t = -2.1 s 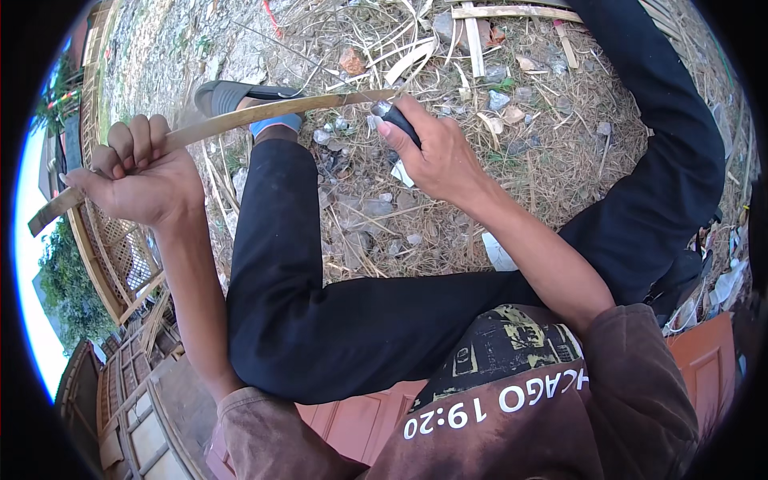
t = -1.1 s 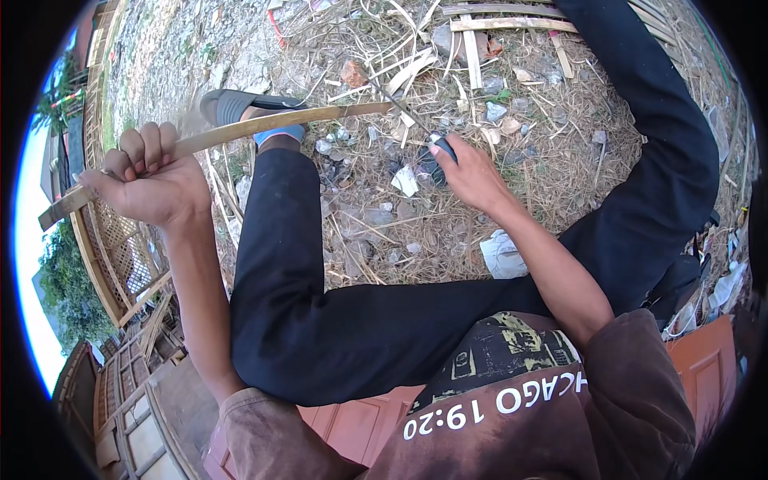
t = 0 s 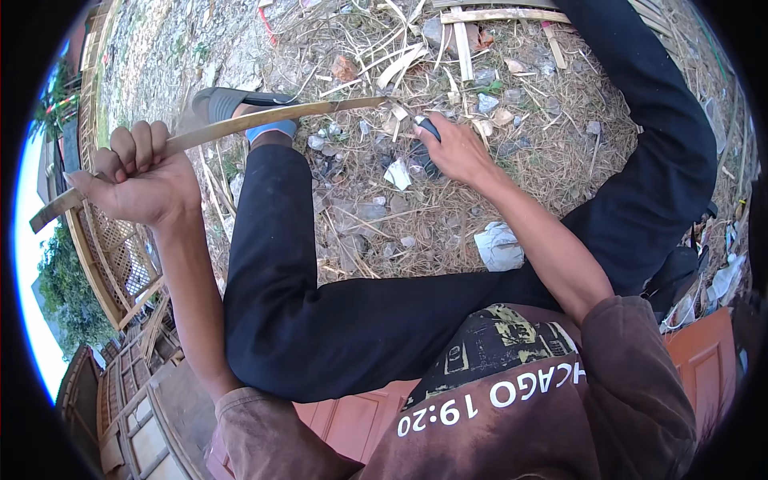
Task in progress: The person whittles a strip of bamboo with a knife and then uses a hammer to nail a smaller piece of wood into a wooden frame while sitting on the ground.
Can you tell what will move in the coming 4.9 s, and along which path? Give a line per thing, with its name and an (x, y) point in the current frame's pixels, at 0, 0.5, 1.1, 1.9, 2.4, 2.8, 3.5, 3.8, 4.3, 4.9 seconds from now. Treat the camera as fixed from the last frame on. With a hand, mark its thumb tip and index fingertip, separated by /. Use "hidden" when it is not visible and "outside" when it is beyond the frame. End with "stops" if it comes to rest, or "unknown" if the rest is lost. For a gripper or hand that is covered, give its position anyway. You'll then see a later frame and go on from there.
long bamboo strip: (211, 131) (214, 135) (210, 135) (208, 141) (212, 139) (213, 141) (204, 128) (209, 122) (192, 128) (197, 121)
black-handled knife: (404, 110) (367, 70) (381, 109) (406, 122) (376, 95) (330, 119) (385, 111) (296, 110) (382, 105) (373, 106)
left hand: (71, 183)/(117, 183) (73, 189)/(121, 189) (70, 178)/(121, 183) (67, 183)/(116, 188) (74, 180)/(122, 194) (71, 182)/(119, 196) (78, 172)/(119, 166) (83, 170)/(120, 156) (88, 169)/(125, 152) (104, 150)/(126, 142)
right hand: (414, 127)/(428, 129) (405, 109)/(416, 121) (401, 127)/(415, 128) (422, 134)/(435, 132) (405, 131)/(419, 133) (376, 146)/(389, 139) (395, 134)/(409, 133) (352, 159)/(367, 145) (389, 147)/(403, 144) (376, 140)/(391, 140)

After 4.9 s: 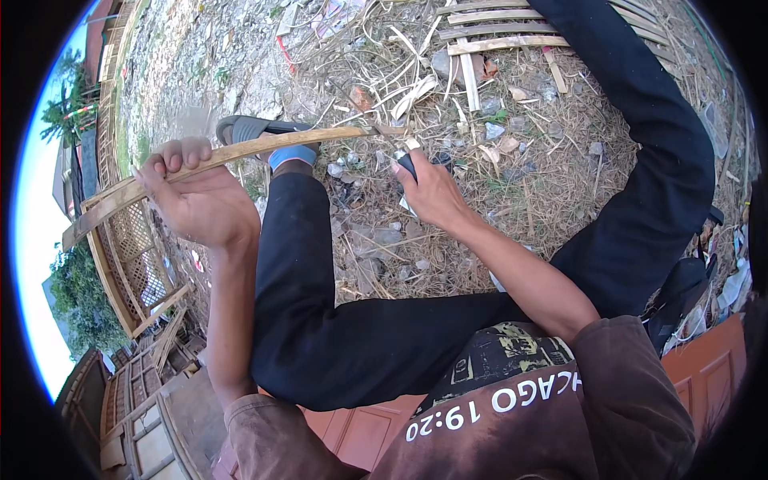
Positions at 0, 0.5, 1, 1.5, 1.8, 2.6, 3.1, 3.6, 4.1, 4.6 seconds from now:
long bamboo strip: (228, 152) (226, 151) (226, 153) (233, 155) (235, 159) (214, 141) (218, 148) (193, 157) (205, 142) (221, 129)
black-handled knife: (386, 138) (314, 128) (370, 137) (340, 137) (316, 125) (423, 91) (443, 92) (437, 95) (453, 79) (416, 99)
left hand: (141, 172)/(163, 167) (142, 164)/(165, 155) (131, 174)/(168, 172) (135, 172)/(175, 175) (143, 172)/(178, 185) (88, 199)/(128, 179) (99, 215)/(134, 186) (97, 231)/(131, 192) (103, 183)/(147, 144) (127, 132)/(167, 114)
right hand: (390, 170)/(404, 169) (377, 185)/(388, 177) (381, 170)/(397, 174) (384, 178)/(399, 182) (371, 173)/(384, 170) (433, 138)/(443, 157) (449, 137)/(458, 150) (446, 146)/(457, 156) (453, 136)/(464, 141) (424, 179)/(440, 150)

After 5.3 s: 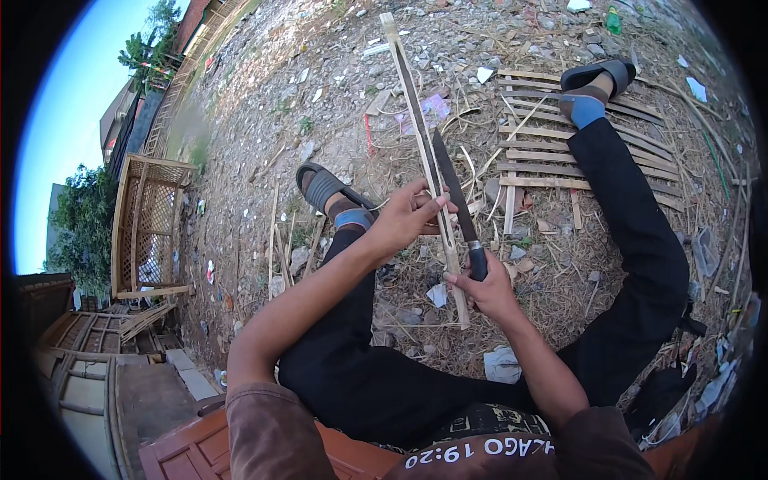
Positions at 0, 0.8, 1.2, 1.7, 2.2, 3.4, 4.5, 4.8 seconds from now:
long bamboo strip: (430, 174) (446, 188) (455, 195) (448, 195) (363, 155) (352, 171) (499, 117) (529, 168)
black-handled knife: (460, 206) (447, 173) (523, 90) (561, 97) (491, 167) (447, 214) (721, 203) (717, 214)
left hand: (444, 194)/(448, 191) (443, 179)/(450, 194) (448, 187)/(457, 205) (447, 193)/(456, 210) (339, 123)/(354, 132) (316, 128)/(329, 135) (492, 145)/(497, 143) (470, 190)/(472, 173)
right hand: (448, 277)/(465, 267) (510, 177)/(516, 171) (566, 121)/(570, 117) (574, 117)/(577, 115) (482, 215)/(489, 219) (449, 274)/(447, 272) (710, 251)/(710, 252) (703, 257)/(702, 259)

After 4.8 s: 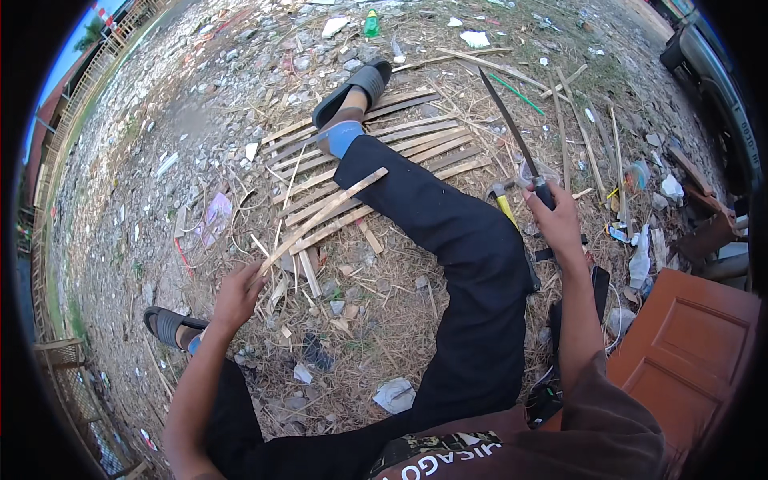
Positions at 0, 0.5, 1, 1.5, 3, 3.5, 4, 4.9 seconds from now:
long bamboo strip: (306, 227) (310, 273) (351, 245) (427, 203) (344, 238) (381, 222) stops
black-handled knife: (522, 144) (508, 171) (528, 204) (515, 296) (506, 288) (532, 314) (532, 316) (532, 320)
left hand: (263, 279)/(259, 262) (291, 294)/(290, 274) (350, 248)/(350, 232) (373, 240)/(375, 223) (379, 231)/(380, 222) (381, 232)/(379, 223) (387, 224)/(382, 219) (374, 227)/(373, 217)
right hand: (526, 194)/(529, 194) (518, 218)/(520, 217) (526, 250)/(528, 253) (518, 308)/(527, 304) (513, 319)/(517, 319) (520, 320)/(529, 304) (562, 203)/(563, 197) (532, 181)/(526, 174)

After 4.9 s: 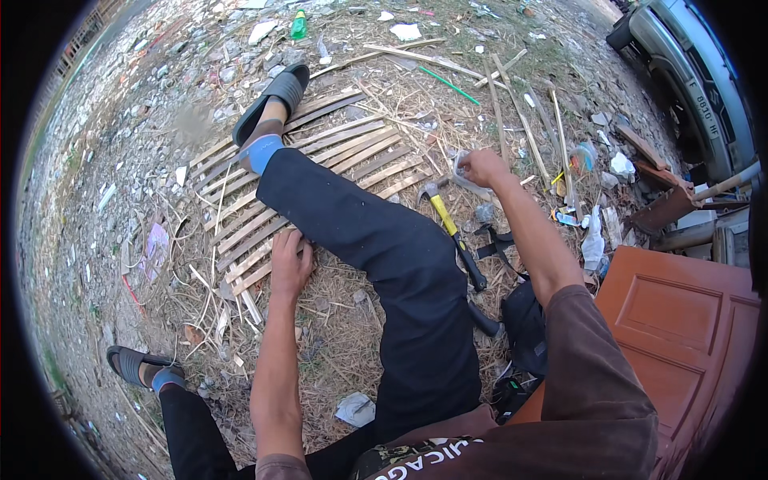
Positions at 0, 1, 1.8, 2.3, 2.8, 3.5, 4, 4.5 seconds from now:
left hand: (307, 243)/(304, 233) (233, 245)/(236, 238) (196, 268)/(193, 257) (193, 277)/(193, 267) (177, 297)/(176, 287) stops
right hand: (471, 174)/(463, 167) (471, 150)/(474, 145) (232, 277)/(230, 277) (451, 146)/(448, 138) (467, 173)/(467, 168) (473, 170)/(475, 167) (481, 174)/(481, 165) (469, 178)/(465, 173)

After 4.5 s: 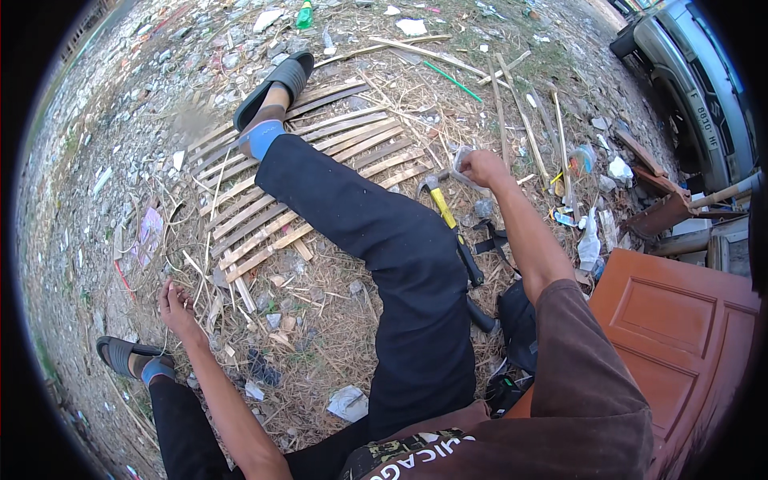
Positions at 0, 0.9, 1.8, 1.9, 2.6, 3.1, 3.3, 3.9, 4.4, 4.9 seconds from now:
yellow and black hammer: (452, 227) (452, 227) (452, 227) (452, 227) (452, 227) (452, 227) (452, 227) (452, 227) (452, 227) (452, 208)
small metal nail: hidden hidden hidden (453, 139) (311, 239) (301, 237) (301, 240) (314, 246) (226, 247) (221, 264)
left hand: (170, 287)/(169, 278) (172, 290)/(171, 281) (173, 284)/(172, 276) (181, 268)/(180, 258) (306, 239)/(304, 235) (290, 237)/(304, 238) (294, 242)/(308, 239) (313, 254)/(303, 237) (223, 252)/(222, 249) (218, 267)/(216, 266)
right hand: (468, 174)/(464, 169) (467, 174)/(464, 166) (468, 164)/(470, 159) (454, 144)/(457, 142) (315, 241)/(314, 237) (308, 242)/(308, 234) (309, 241)/(307, 236) (314, 242)/(318, 243) (456, 224)/(459, 216) (462, 248)/(477, 239)

